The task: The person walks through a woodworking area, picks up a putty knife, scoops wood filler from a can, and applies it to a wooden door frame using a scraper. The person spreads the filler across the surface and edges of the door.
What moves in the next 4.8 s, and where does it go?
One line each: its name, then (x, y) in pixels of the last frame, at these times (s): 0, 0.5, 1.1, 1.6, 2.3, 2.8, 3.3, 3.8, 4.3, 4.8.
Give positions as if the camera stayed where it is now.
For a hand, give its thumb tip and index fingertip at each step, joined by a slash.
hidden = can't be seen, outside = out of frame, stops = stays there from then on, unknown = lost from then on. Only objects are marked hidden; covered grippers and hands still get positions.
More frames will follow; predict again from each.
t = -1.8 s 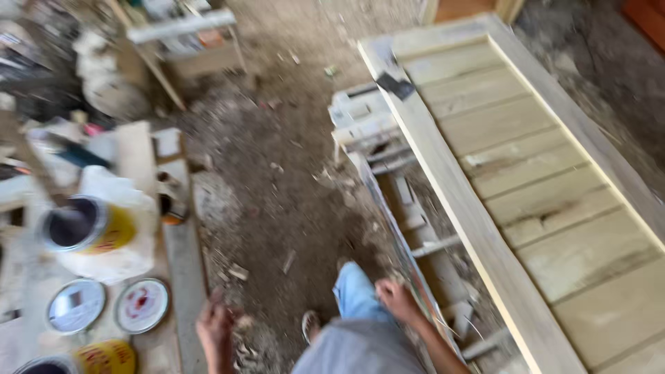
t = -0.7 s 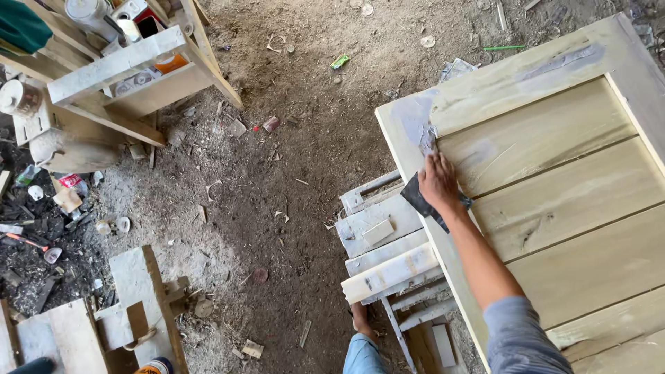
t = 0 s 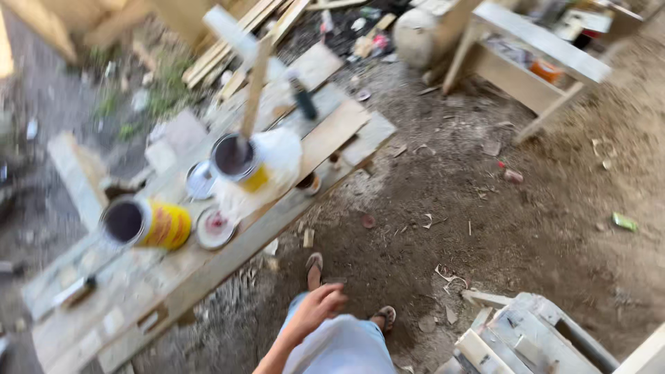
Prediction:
mottled square metal scraper: (445, 336) (272, 236) (253, 243) (215, 243) (198, 227) (226, 212) (247, 205) (229, 266) (238, 233) (194, 249)
dark square metal scraper: (444, 309) (274, 231) (278, 202) (215, 218) (237, 216) (263, 218) (286, 206) (391, 149) (310, 208) (208, 284)
left hand: (336, 295)/(341, 288) (245, 243)/(263, 229) (222, 249)/(226, 246) (170, 231)/(187, 217) (148, 223)/(169, 210) (176, 199)/(194, 191) (205, 182)/(222, 177) (199, 239)/(211, 239) (198, 226)/(215, 213) (146, 255)/(165, 240)
right hand: (507, 348)/(523, 329) (273, 247)/(252, 222) (262, 200)/(267, 188) (212, 220)/(179, 208) (215, 216)/(204, 205) (243, 221)/(235, 198) (278, 206)/(262, 196) (385, 135)/(391, 131) (301, 198)/(300, 189) (248, 109)/(267, 104)

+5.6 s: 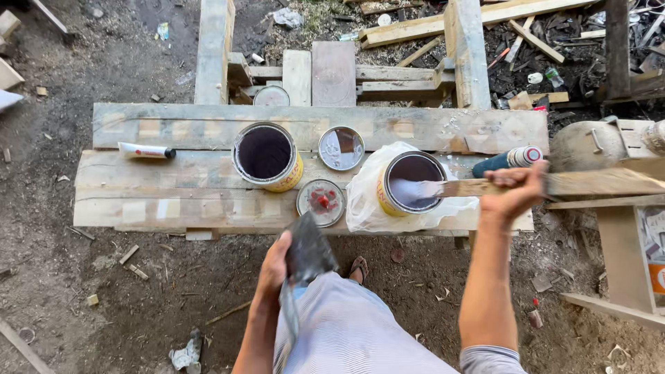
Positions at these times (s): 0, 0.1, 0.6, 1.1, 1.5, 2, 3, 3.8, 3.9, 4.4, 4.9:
mottled square metal scraper: (310, 249) (338, 224) (392, 177) (418, 168) (430, 169) (425, 175) (416, 186) (246, 205) (237, 212) (241, 252) (241, 253)
dark square metal scraper: (289, 308) (314, 268) (368, 216) (391, 208) (412, 213) (410, 208) (388, 229) (316, 254) (337, 238) (334, 212) (331, 215)
long wooden stirring stick: (540, 185) (559, 201) (611, 195) (654, 167) (611, 200) (535, 249) (631, 179) (502, 209) stops
left hand: (288, 236)/(306, 236) (320, 208)/(329, 220) (388, 152)/(386, 163) (418, 143)/(411, 156) (414, 142)/(432, 151) (406, 151)/(416, 166) (398, 161)/(410, 165) (210, 198)/(238, 192) (205, 202)/(231, 197) (222, 234)/(242, 240) (224, 236)/(244, 243)
right hand: (546, 168)/(520, 184) (604, 183)/(567, 197) outside outside outside (571, 317)/(568, 304) outside (306, 263)/(309, 252) (329, 241)/(334, 234) (343, 217)/(334, 205) (340, 217)/(330, 208)

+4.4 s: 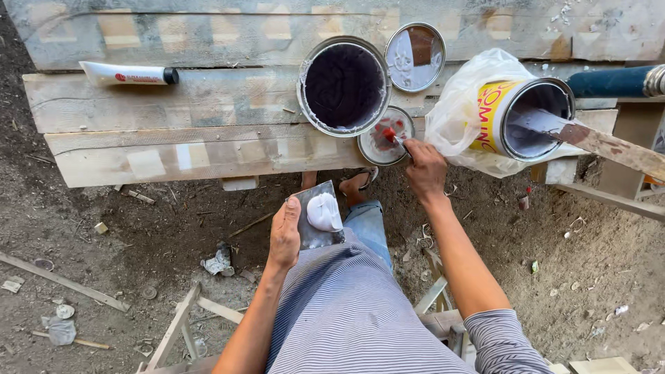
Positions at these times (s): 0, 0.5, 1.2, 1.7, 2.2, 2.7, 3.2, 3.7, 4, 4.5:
mottled square metal scraper: (317, 216) (316, 216) (332, 187) (320, 194) (331, 184) (446, 240) (537, 362) outside outside outside
dark square metal scraper: (404, 149) (398, 151) (412, 157) (397, 148) (388, 157) (495, 263) outside outside outside outside
left hand: (290, 198)/(311, 200) (293, 200)/(312, 201) (312, 169)/(326, 179) (298, 175)/(317, 176) (315, 164)/(323, 178) (452, 214)/(461, 215) (554, 347)/(546, 346) outside outside outside
right hand: (416, 156)/(406, 141) (410, 153)/(397, 142) (411, 157)/(410, 145) (402, 150)/(399, 141) (388, 159)/(384, 146) (487, 285)/(482, 256) outside outside outside outside

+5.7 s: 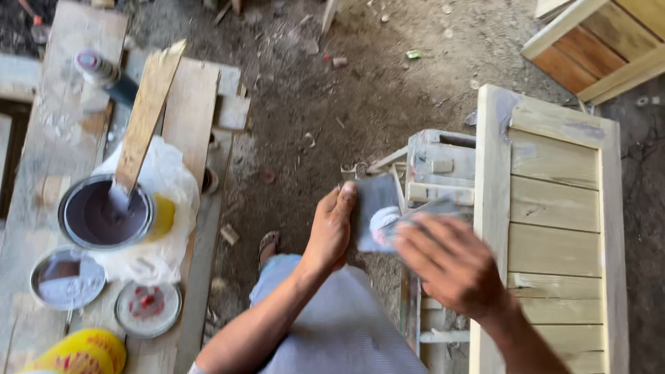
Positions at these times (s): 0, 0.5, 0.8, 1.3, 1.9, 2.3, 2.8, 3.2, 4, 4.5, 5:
mottled square metal scraper: (377, 213) (385, 213) (383, 186) (374, 190) (384, 209) (391, 211) (377, 195) (377, 186) (379, 202) (369, 183) (368, 190)
dark square metal scraper: (428, 216) (433, 213) (410, 206) (485, 257) (445, 216) (428, 211) (409, 215) (446, 243) (439, 200) (403, 208) (415, 231)
left hand: (347, 186)/(366, 199) (374, 183)/(383, 189) (368, 174)/(375, 177) (339, 169)/(355, 161) (365, 181)/(373, 199) (377, 192)/(386, 205) (367, 175)/(375, 173) (348, 163)/(364, 159) (361, 176)/(370, 186) (352, 162)/(363, 162) (345, 170)/(362, 167)
right hand: (430, 256)/(412, 237) (425, 235)/(402, 217) (401, 240)/(378, 219) (470, 271)/(474, 250) (438, 243)/(421, 233) (422, 252)/(401, 232) (400, 256)/(375, 237) (446, 253)/(457, 234) (430, 229)/(408, 216) (389, 234)/(369, 228) (409, 248)/(423, 224)

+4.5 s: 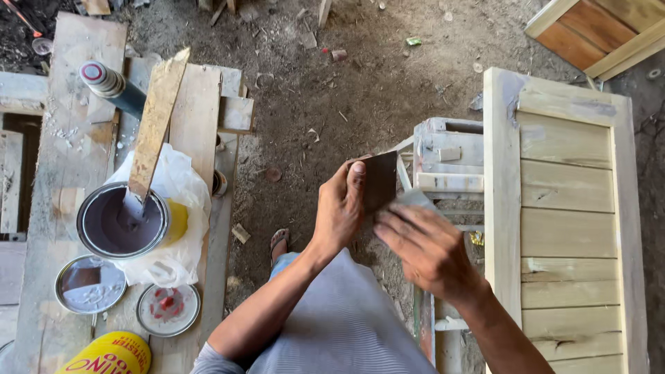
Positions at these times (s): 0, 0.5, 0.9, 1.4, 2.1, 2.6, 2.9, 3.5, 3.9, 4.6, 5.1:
mottled square metal scraper: (376, 183) (376, 191) (371, 201) (379, 207) (350, 165) (395, 162) (447, 146) (503, 92) (522, 4) outside (524, 23)
dark square metal scraper: (412, 206) (425, 227) (426, 215) (409, 213) (398, 225) (410, 214) (492, 156) (531, 107) (562, 23) (492, 73) (492, 120)
left hand: (358, 163)/(368, 162) (352, 173)/(368, 167) (344, 175)/(358, 186) (363, 190)/(370, 204) (323, 143)/(341, 149) (370, 141)/(381, 152) (436, 121)/(437, 139) (499, 72)/(495, 85) outside outside (536, 5)/(532, 23)
right hand: (399, 232)/(379, 227) (420, 244)/(433, 219) (435, 232)/(417, 219) (410, 250)/(389, 234) (405, 261)/(391, 245) (417, 214)/(416, 191) (494, 173)/(479, 162) (519, 123)/(508, 105) (551, 35)/(574, 10) (494, 74)/(498, 80) (489, 119)/(493, 122)

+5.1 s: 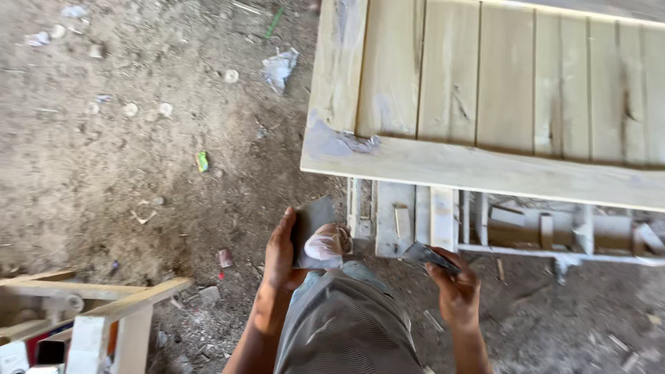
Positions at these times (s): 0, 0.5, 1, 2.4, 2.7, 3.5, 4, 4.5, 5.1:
mottled square metal scraper: (318, 234) (304, 169) (309, 78) (254, 36) (253, 37) (253, 32) (252, 38) (248, 58) (312, 48)
dark square metal scraper: (430, 258) (435, 196) (350, 54) (347, 17) (345, 36) outside outside (347, 13) (347, 37)
left hand: (289, 210)/(314, 216) (276, 147)/(295, 154) (297, 45)/(313, 61) (236, 21)/(249, 32) (235, 23)/(247, 34) (235, 16)/(248, 31) (233, 22)/(246, 37) (225, 42)/(239, 53) (294, 37)/(306, 44)
right hand: (432, 266)/(431, 254) (434, 198)/(435, 186) (346, 88)/(332, 66) (345, 32)/(337, 11) (343, 48)/(334, 32) outside outside (347, 24)/(336, 12) (348, 45)/(351, 23)

